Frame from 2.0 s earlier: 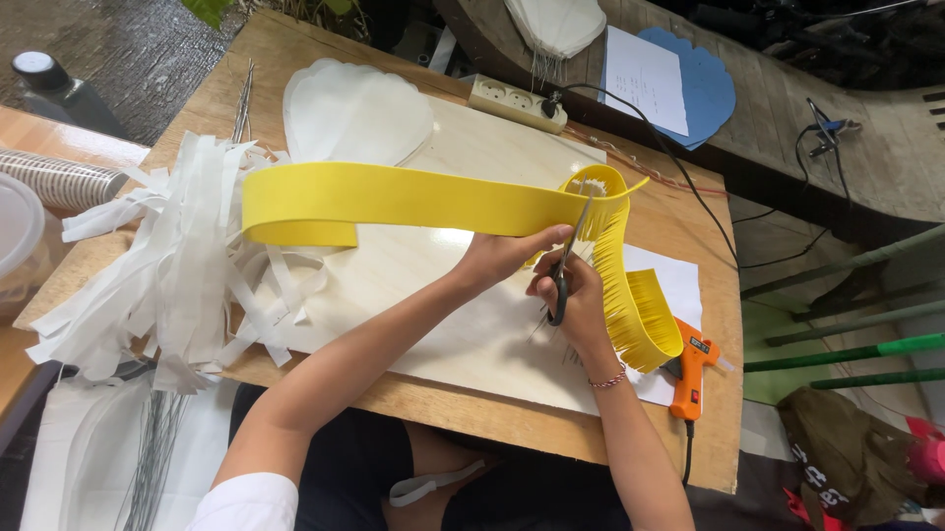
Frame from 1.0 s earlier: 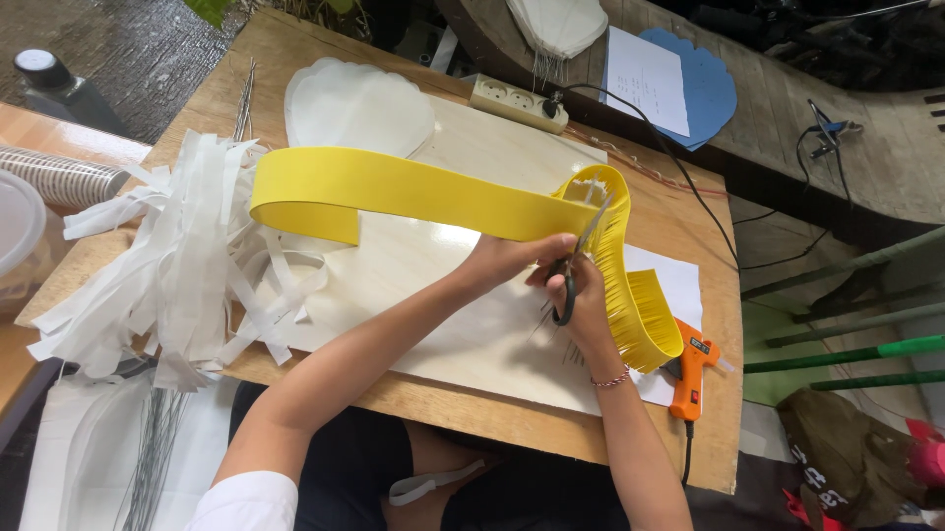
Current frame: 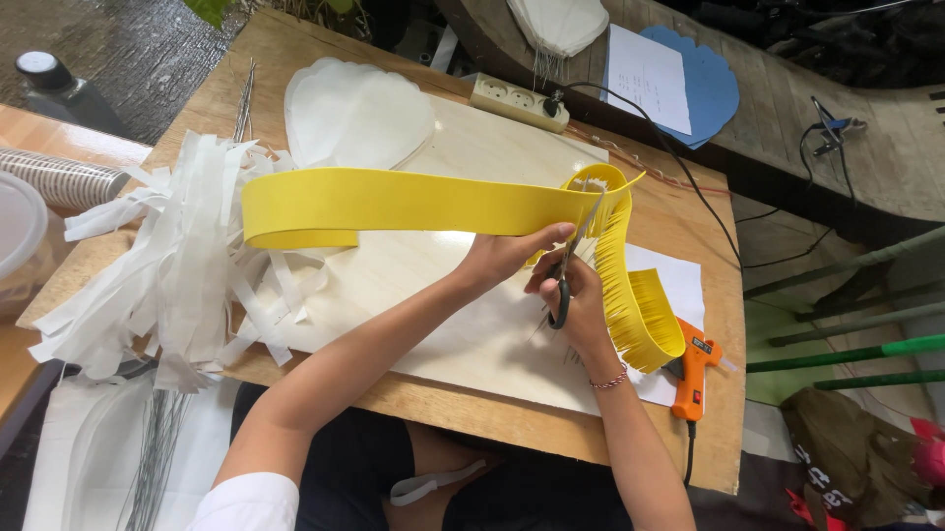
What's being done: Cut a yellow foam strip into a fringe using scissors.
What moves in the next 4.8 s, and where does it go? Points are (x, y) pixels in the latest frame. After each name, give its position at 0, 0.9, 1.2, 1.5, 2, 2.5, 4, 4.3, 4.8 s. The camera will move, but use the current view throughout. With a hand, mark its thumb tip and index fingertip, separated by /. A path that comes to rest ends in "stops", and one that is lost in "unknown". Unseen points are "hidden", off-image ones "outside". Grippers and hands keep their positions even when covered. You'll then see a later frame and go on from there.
left hand: (571, 226)/(565, 220) (579, 244)/(570, 235) (579, 248)/(568, 237) (580, 248)/(568, 244) (566, 219)/(562, 203) (566, 229)/(559, 210) (575, 252)/(564, 233) (577, 254)/(564, 237) (565, 215)/(563, 197)
right hand: (542, 284)/(536, 269) (547, 274)/(547, 269) (550, 274)/(549, 270) (550, 274)/(548, 264) (538, 286)/(534, 266) (540, 282)/(543, 259) (554, 275)/(552, 271) (560, 275)/(554, 274) (536, 291)/(532, 274)

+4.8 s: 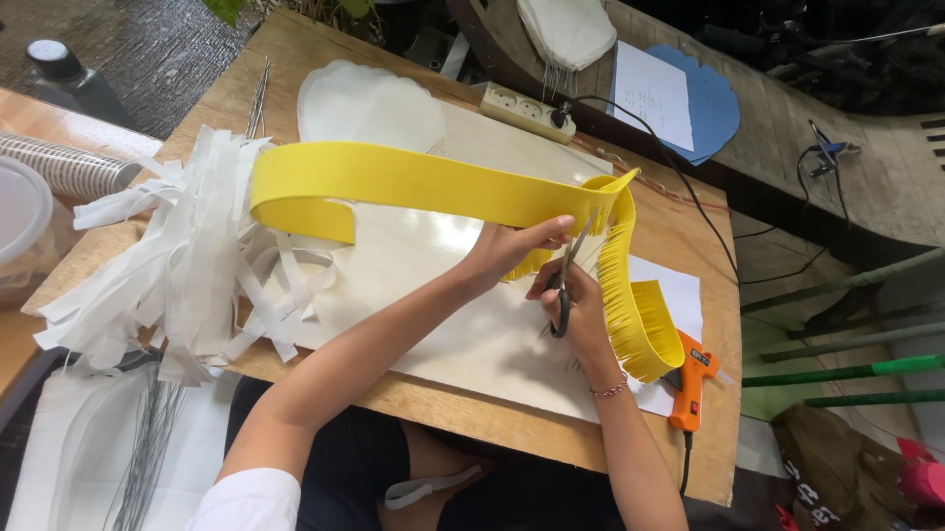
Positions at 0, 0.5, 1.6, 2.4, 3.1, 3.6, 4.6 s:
yellow foam strip: (523, 202) (529, 212) (535, 228) (524, 208) (528, 216) (525, 217) (532, 225)
left hand: (573, 223)/(571, 205) (576, 233)/(575, 215) (589, 253)/(559, 245) (577, 226)/(565, 218) (577, 232)/(564, 220) (575, 232)/(560, 221) (583, 247)/(567, 236)
right hand: (542, 296)/(537, 280) (550, 290)/(546, 275) (558, 280)/(552, 278) (536, 290)/(538, 274) (543, 287)/(545, 273) (536, 286)/(546, 273) (542, 280)/(549, 277)

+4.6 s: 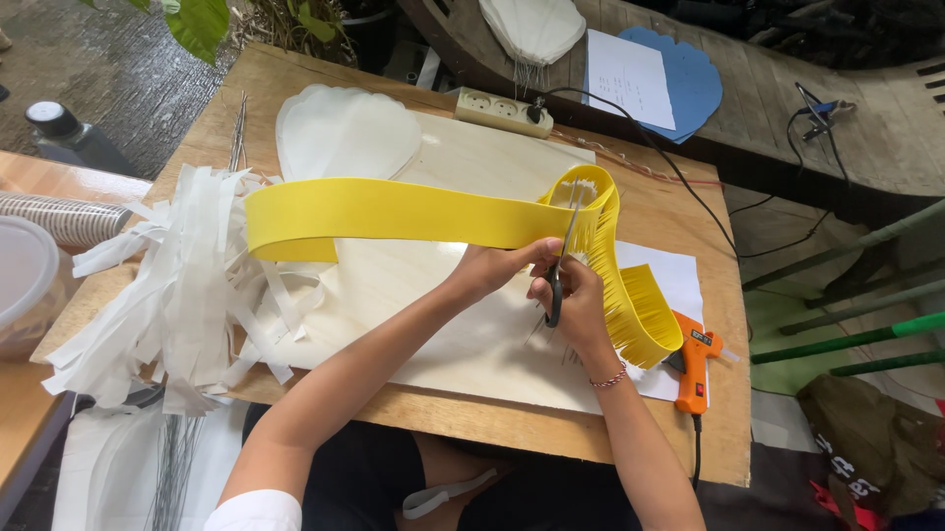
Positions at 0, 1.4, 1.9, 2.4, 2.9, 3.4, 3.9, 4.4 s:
left hand: (564, 241)/(550, 231) (561, 230)/(554, 221) (555, 231)/(549, 222) (554, 236)/(543, 227) (561, 246)/(547, 236) (549, 220)/(539, 220) stops

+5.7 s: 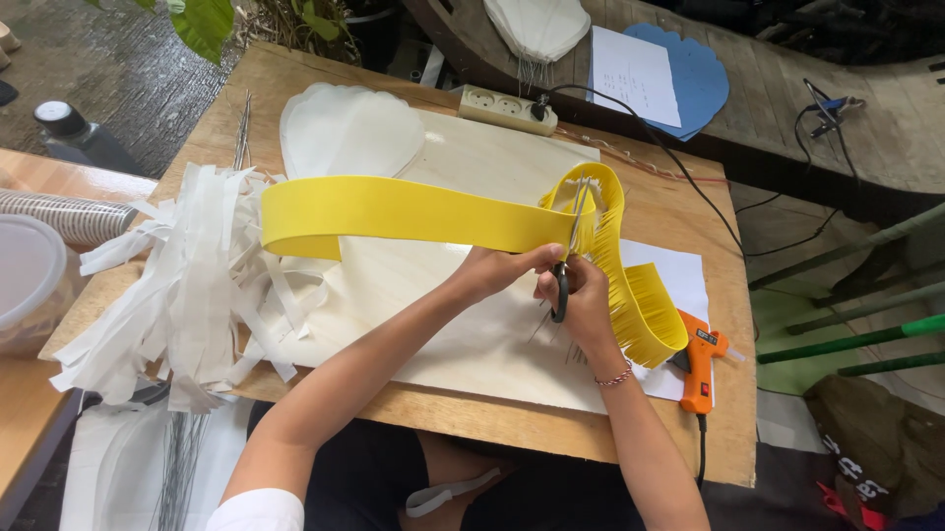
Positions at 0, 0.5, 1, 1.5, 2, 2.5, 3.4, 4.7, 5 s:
yellow foam strip: (518, 229) (514, 202) (509, 217) (507, 219) (507, 220) (508, 219) (513, 227) (506, 214) (506, 215)
left hand: (567, 246)/(552, 240) (552, 224)/(546, 213) (559, 237)/(546, 235) (555, 237)/(547, 226) (563, 233)/(552, 217) (558, 231)/(546, 219) (563, 246)/(550, 239) (563, 226)/(547, 217) (569, 225)/(548, 217)
right hand: (535, 273)/(540, 272) (553, 289)/(531, 257) (547, 287)/(536, 258) (544, 288)/(540, 257) (535, 285)/(537, 255) (530, 279)/(536, 273) (548, 275)/(544, 270) (529, 286)/(532, 272) (527, 283)/(537, 274)

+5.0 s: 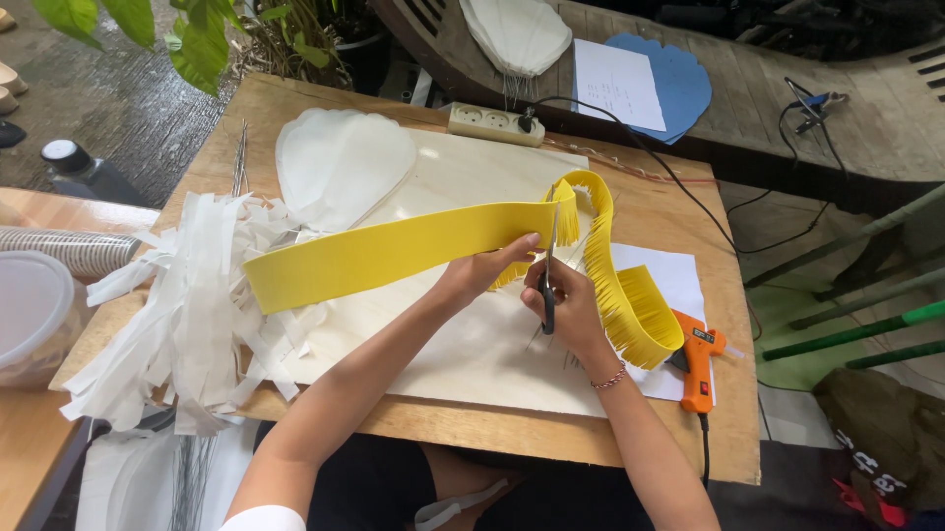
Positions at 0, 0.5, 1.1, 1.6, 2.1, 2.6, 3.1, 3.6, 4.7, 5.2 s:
left hand: (555, 232)/(536, 226) (550, 239)/(536, 235) (558, 257)/(549, 243) (548, 234)/(533, 225) (548, 233)/(533, 226) (546, 234)/(533, 228) (543, 243)/(537, 230) (537, 236)/(524, 220) (526, 225)/(513, 200) (532, 226)/(522, 210)

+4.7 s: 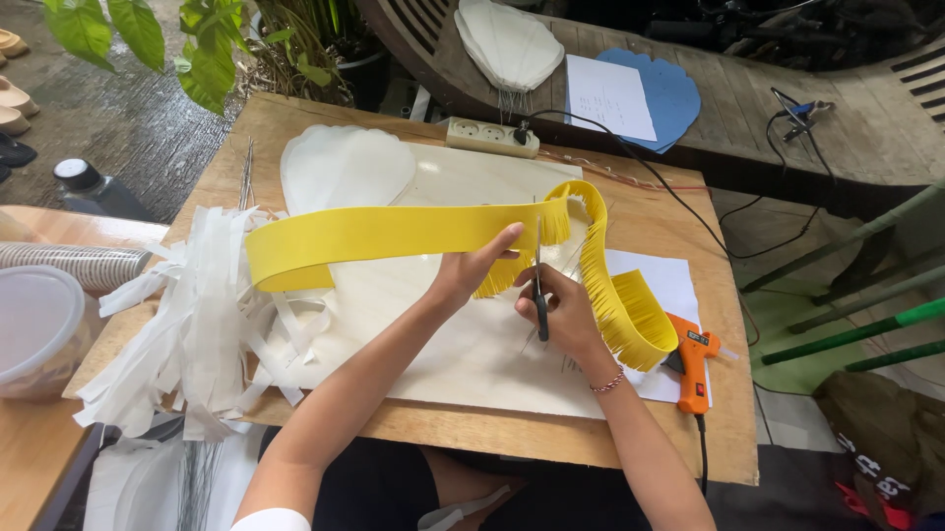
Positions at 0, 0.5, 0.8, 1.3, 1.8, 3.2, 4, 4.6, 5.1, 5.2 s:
yellow foam strip: (484, 227) (488, 233) (487, 234) (496, 240) (504, 246) (488, 237) (494, 244) stops
left hand: (522, 232)/(510, 209) (528, 233)/(519, 218) (528, 237)/(519, 221) (540, 244)/(530, 229) (540, 254)/(530, 239) (527, 240)/(518, 223) (533, 247)/(524, 232) (538, 254)/(528, 239) stops
right hand: (509, 302)/(518, 284) (512, 300)/(519, 283) (514, 300)/(519, 288) (522, 294)/(522, 291) (528, 289)/(526, 287) (512, 302)/(521, 295) (517, 298)/(522, 291) (523, 294)/(526, 288) stops

